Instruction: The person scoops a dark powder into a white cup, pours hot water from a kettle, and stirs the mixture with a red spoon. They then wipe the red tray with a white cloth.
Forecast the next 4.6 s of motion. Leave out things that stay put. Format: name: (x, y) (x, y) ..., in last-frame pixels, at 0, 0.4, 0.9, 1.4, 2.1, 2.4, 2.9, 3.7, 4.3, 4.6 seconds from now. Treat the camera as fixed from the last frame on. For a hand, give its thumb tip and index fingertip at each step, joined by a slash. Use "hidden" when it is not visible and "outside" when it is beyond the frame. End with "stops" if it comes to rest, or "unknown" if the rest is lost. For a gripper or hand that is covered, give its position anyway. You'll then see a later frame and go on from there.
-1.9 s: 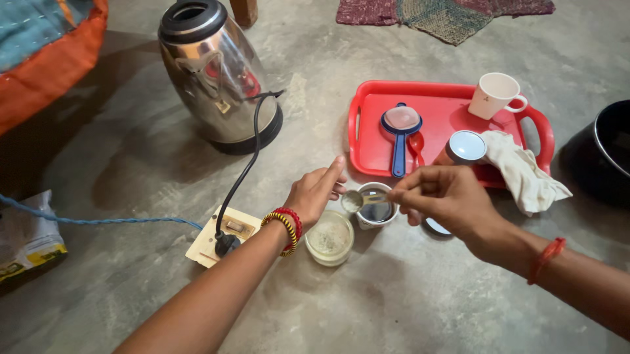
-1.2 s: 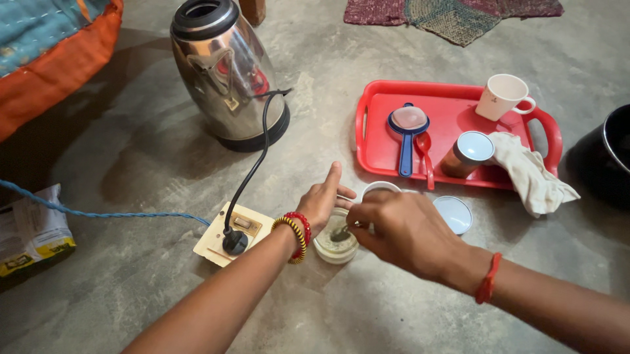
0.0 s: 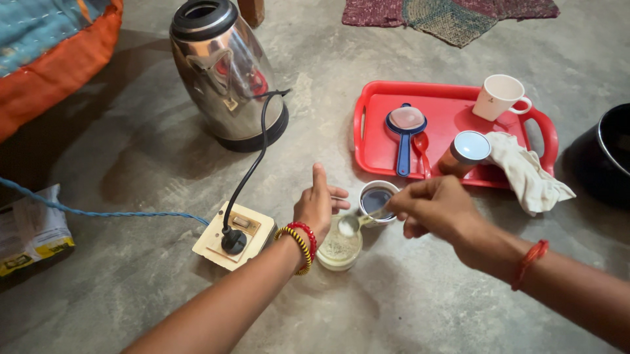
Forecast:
small metal spoon: (359, 221) (390, 188) (395, 182) (393, 189) (353, 213) (337, 235) (338, 241) stops
left hand: (317, 165)/(347, 196) (353, 201)/(348, 179) (372, 228)/(361, 187) (373, 228)/(365, 190) (330, 164)/(339, 178) (325, 165)/(336, 182) (334, 182)/(335, 188) (354, 187)/(350, 178) (386, 186)/(384, 167) (375, 187)/(373, 161)
right hand: (391, 204)/(392, 214) (420, 176)/(419, 182) (411, 193)/(414, 186) (413, 213)/(414, 205) (380, 202)/(379, 202) (353, 222)/(355, 223) (359, 226)/(351, 210) (418, 207)/(424, 192) (431, 226)/(444, 201) (429, 227)/(438, 200)

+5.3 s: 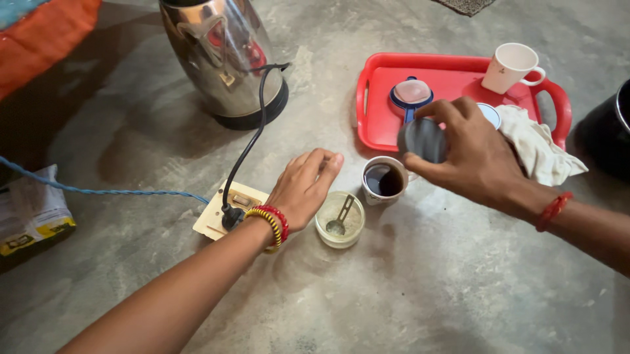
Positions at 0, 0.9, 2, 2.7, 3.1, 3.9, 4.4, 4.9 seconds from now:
clear jar of pale powder: (340, 220) (333, 222) (325, 200) (331, 181) (334, 178) (338, 161) (385, 116) (470, 130)
round grey jar lid: (422, 144) (339, 212) (330, 200) (344, 173) (343, 172) (353, 149) (409, 100) (487, 116)
left hand: (338, 159)/(333, 162) (345, 246)/(328, 202) (333, 235)/(325, 172) (339, 213)/(330, 157) (342, 209)/(327, 148) (352, 192)/(337, 131) (398, 156)/(378, 90) (484, 172)/(447, 124)
right hand: (409, 163)/(424, 119) (351, 245)/(321, 195) (334, 233)/(307, 160) (352, 172)/(370, 156) (349, 205)/(326, 146) (341, 189)/(336, 120) (391, 121)/(413, 76) (463, 135)/(481, 93)

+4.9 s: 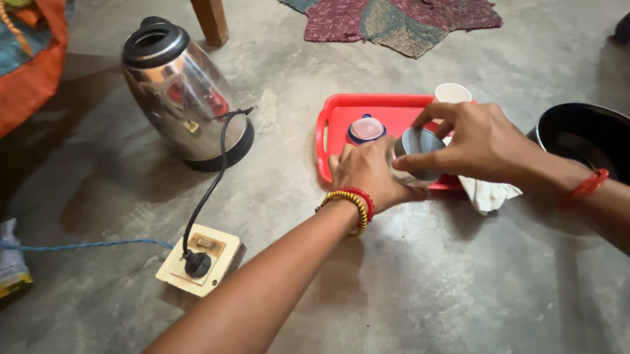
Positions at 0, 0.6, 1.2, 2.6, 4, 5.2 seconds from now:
clear jar of pale powder: (413, 162) (439, 229) stops
round grey jar lid: (422, 152) (449, 211) (448, 217) stops
red plastic spoon: (320, 181) (320, 181) (320, 181) (350, 132) (314, 204) (307, 187)
left hand: (428, 201)/(396, 156) (418, 232)/(411, 178) (386, 219)/(367, 170) (339, 230)/(327, 176) (343, 232)/(323, 191) (341, 233)/(322, 190)
right hand: (405, 169)/(422, 128) (424, 231)/(453, 194) (407, 176)/(433, 177) (386, 152)/(395, 149) (358, 209)/(352, 209) (361, 193)/(352, 186)

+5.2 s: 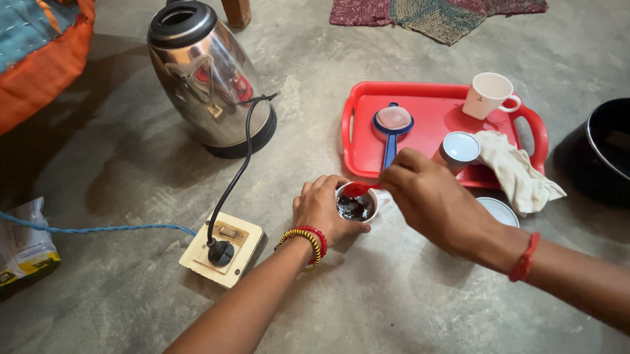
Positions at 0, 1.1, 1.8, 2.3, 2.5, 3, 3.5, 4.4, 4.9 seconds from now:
red plastic spoon: (370, 187) (381, 201) (379, 179) (359, 199) (357, 202) (375, 201) (375, 199) (365, 192) (358, 204)
right hand: (393, 191)/(384, 182) (389, 190)/(388, 197) (398, 166)/(401, 166) (382, 233)/(358, 224) (375, 230)/(359, 224) (384, 193)/(382, 193) (399, 191)/(394, 194) (396, 212)/(374, 194) (375, 212)/(364, 204)

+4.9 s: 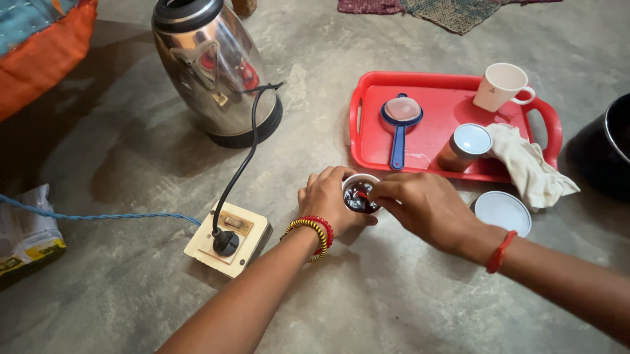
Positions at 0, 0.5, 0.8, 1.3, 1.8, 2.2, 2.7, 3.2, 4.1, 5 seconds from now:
red plastic spoon: (366, 196) (385, 195) (381, 190) (385, 176) (362, 187) (364, 190) (383, 196) (384, 187) (367, 184) (382, 193)
right hand: (383, 205)/(372, 197) (396, 188)/(393, 190) (408, 183)/(404, 188) (410, 177)/(407, 166) (392, 215)/(378, 205) (389, 194)/(371, 192) (391, 190)/(388, 193) (411, 182)/(407, 185) (398, 212)/(379, 194) (396, 185)/(393, 184)

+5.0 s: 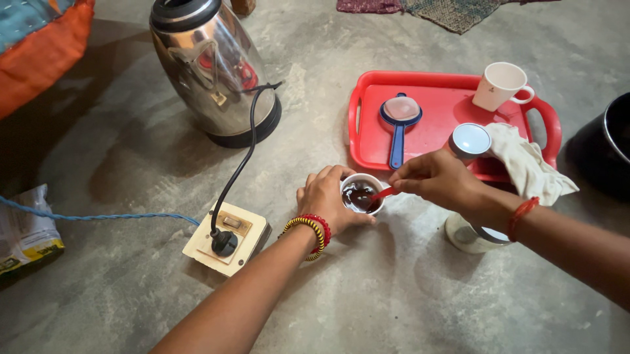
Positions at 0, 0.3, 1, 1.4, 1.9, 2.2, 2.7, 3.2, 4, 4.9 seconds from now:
red plastic spoon: (382, 194) (382, 188) (373, 187) (358, 194) (379, 184) (382, 195) (384, 190) (385, 177) (380, 189) (393, 173)
right hand: (396, 186)/(393, 185) (409, 182)/(404, 183) (404, 203)/(384, 192) (382, 219)/(372, 213) (385, 186)/(379, 181) (390, 191)/(390, 188) (412, 184)/(409, 185) (405, 184)/(397, 173) (376, 196)/(377, 189) (410, 158)/(408, 163)

